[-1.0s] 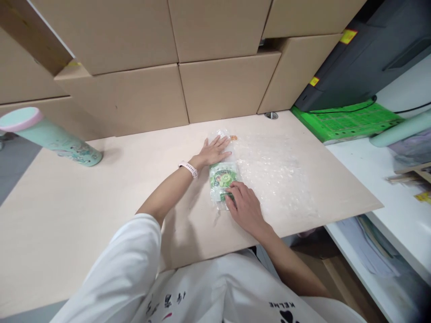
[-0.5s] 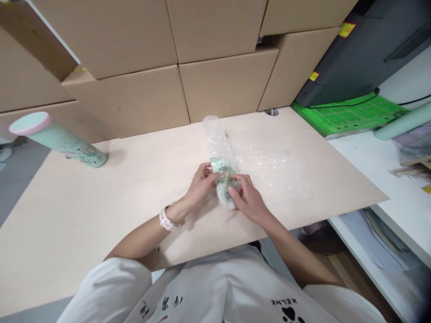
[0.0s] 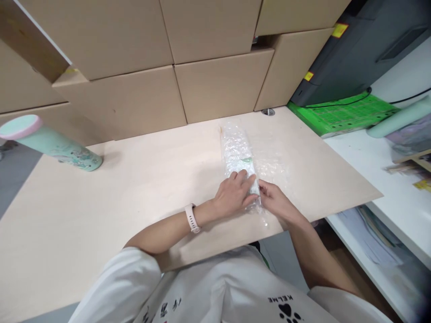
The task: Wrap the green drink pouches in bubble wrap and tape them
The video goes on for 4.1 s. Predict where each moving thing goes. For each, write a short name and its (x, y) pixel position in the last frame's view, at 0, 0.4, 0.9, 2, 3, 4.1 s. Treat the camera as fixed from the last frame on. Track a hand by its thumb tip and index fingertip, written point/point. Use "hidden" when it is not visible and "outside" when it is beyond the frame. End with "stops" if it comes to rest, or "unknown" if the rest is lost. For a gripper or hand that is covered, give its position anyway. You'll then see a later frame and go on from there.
green and white drink pouch: (244, 176) (241, 180) (238, 182) (244, 183) (229, 175) (225, 173)
clear bubble wrap sheet: (248, 168) (250, 166) (239, 160) (243, 169) (227, 178) (224, 176)
left hand: (257, 196)/(255, 177) (233, 181)/(236, 167) (239, 192)/(245, 175) (251, 197)/(247, 169) (229, 170)/(228, 159) (225, 175)/(222, 156)
right hand: (251, 190)/(247, 191) (245, 197)/(243, 184) (238, 201)/(239, 182) (246, 174)/(242, 178) (228, 161)/(231, 163) (219, 175)/(217, 156)

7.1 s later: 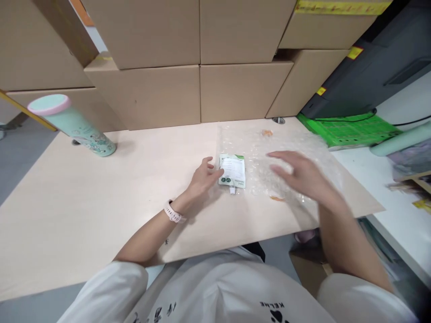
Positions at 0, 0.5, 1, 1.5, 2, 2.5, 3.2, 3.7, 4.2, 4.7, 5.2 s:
green and white drink pouch: (232, 170) (231, 172) (231, 174) (231, 172) (232, 173) (229, 179) (226, 180) (236, 174) (234, 177) (239, 184) (237, 178)
clear bubble wrap sheet: (277, 163) (275, 161) (270, 161) (267, 161) (266, 159) (265, 160) (263, 160) (261, 158) (262, 160) (257, 163) (246, 163)
left hand: (222, 172)/(214, 160) (219, 186)/(220, 181) (209, 175)/(206, 179) (208, 177)/(206, 181) (209, 178)/(206, 183) (208, 178)/(204, 183) (214, 174)/(209, 179) (246, 196)/(255, 183) (249, 208)/(254, 191) (236, 178)/(231, 166) (255, 206)/(254, 186)
right hand: (274, 164)/(269, 155) (232, 191)/(231, 173) (228, 187)/(232, 170) (234, 187)/(233, 171) (238, 170)/(235, 171) (239, 179)/(240, 167) (230, 185)/(226, 175) (241, 187)/(236, 178) (249, 175)/(244, 171) (243, 176)/(238, 174) unknown

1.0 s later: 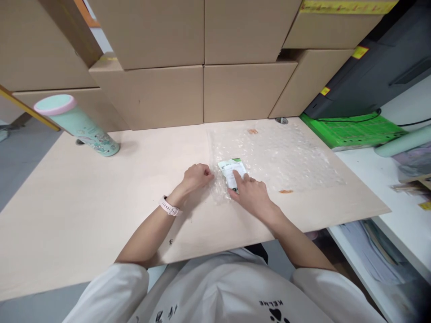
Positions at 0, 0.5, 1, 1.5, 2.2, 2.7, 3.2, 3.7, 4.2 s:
green and white drink pouch: (234, 174) (234, 173) (235, 173) (232, 179) (229, 181) (239, 174) (237, 178) (242, 184) (241, 179)
clear bubble wrap sheet: (274, 161) (271, 161) (270, 159) (269, 160) (267, 160) (265, 158) (265, 160) (261, 163) (250, 163)
left hand: (212, 176)/(209, 179) (211, 178)/(209, 181) (212, 178)/(209, 183) (211, 178)/(207, 184) (217, 174)/(212, 179) (251, 197)/(260, 183) (252, 209)/(257, 192) (240, 179)/(235, 167) (259, 206)/(258, 187)
right hand: (231, 188)/(235, 171) (237, 187)/(236, 171) (241, 170)/(238, 171) (243, 179)/(244, 167) (234, 186)/(229, 175) (245, 187)/(240, 178) (253, 175)/(247, 171) (247, 176)/(241, 174) unknown

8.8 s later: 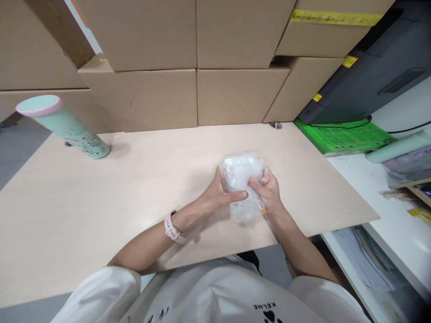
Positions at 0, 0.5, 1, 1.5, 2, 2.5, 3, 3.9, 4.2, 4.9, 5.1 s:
green and white drink pouch: (243, 183) (227, 181) (226, 181) (222, 179) (233, 180) (228, 168) (236, 167) (194, 184) (201, 188) (208, 197) (209, 200)
clear bubble wrap sheet: (243, 185) (226, 184) (226, 182) (222, 184) (237, 147) (259, 155) (255, 161) (248, 172) (251, 172) (249, 169) (244, 168)
left hand: (248, 191)/(238, 162) (227, 175)/(215, 151) (232, 189)/(228, 167) (207, 172)/(206, 164) (198, 162)/(198, 161) (198, 165)/(197, 162) (202, 169)/(202, 165) (184, 157)/(184, 158) (185, 165)/(183, 159) (191, 189)/(185, 176) (190, 189)/(182, 175)
right hand: (247, 178)/(251, 170) (227, 190)/(234, 162) (221, 199)/(226, 168) (245, 173)/(246, 188) (253, 149)/(249, 151) (308, 141)/(299, 124) unknown

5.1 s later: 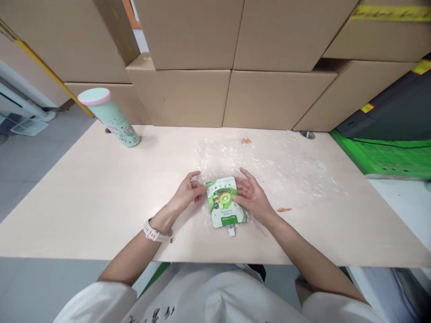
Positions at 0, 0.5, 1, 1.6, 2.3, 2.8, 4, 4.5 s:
green and white drink pouch: (226, 203) (224, 199) (225, 202) (224, 203) (232, 196) (232, 192) (259, 194) (256, 189)
clear bubble wrap sheet: (268, 176) (269, 179) (269, 179) (271, 183) (254, 171) (268, 181) (273, 177) (271, 176)
left hand: (209, 188)/(202, 173) (199, 192)/(200, 166) (201, 188)/(190, 167) (210, 203)/(202, 197) (248, 225)/(262, 218) (244, 221)/(253, 211) (268, 224)/(277, 201) (270, 220)/(278, 208)
right hand: (231, 197)/(237, 170) (234, 194)/(232, 186) (233, 196)/(225, 189) (233, 197)/(230, 193) (246, 195)/(247, 198) (262, 191)/(263, 199) (260, 195)/(259, 201) (271, 187)/(266, 186)

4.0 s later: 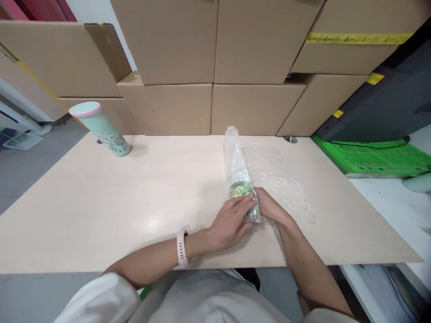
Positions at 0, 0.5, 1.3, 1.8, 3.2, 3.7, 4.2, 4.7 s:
green and white drink pouch: (242, 196) (241, 192) (252, 197) (253, 198) (236, 200) (239, 214) (240, 193) (233, 190)
clear bubble wrap sheet: (258, 179) (256, 179) (247, 180) (247, 181) (236, 181) (236, 210) (238, 197) (233, 190)
left hand: (251, 225)/(257, 201) (255, 222)/(262, 209) (262, 228)/(269, 206) (271, 231)/(273, 208) (239, 230)/(252, 216) (222, 201)/(241, 177) (241, 195)/(235, 173) (227, 188)/(229, 167)
right hand: (245, 197)/(244, 203) (254, 188)/(250, 188) (259, 200)/(257, 198) (269, 190)/(266, 195) (239, 194)/(238, 187) (249, 211)/(240, 191) (249, 184)/(253, 180) (230, 193)/(230, 174)

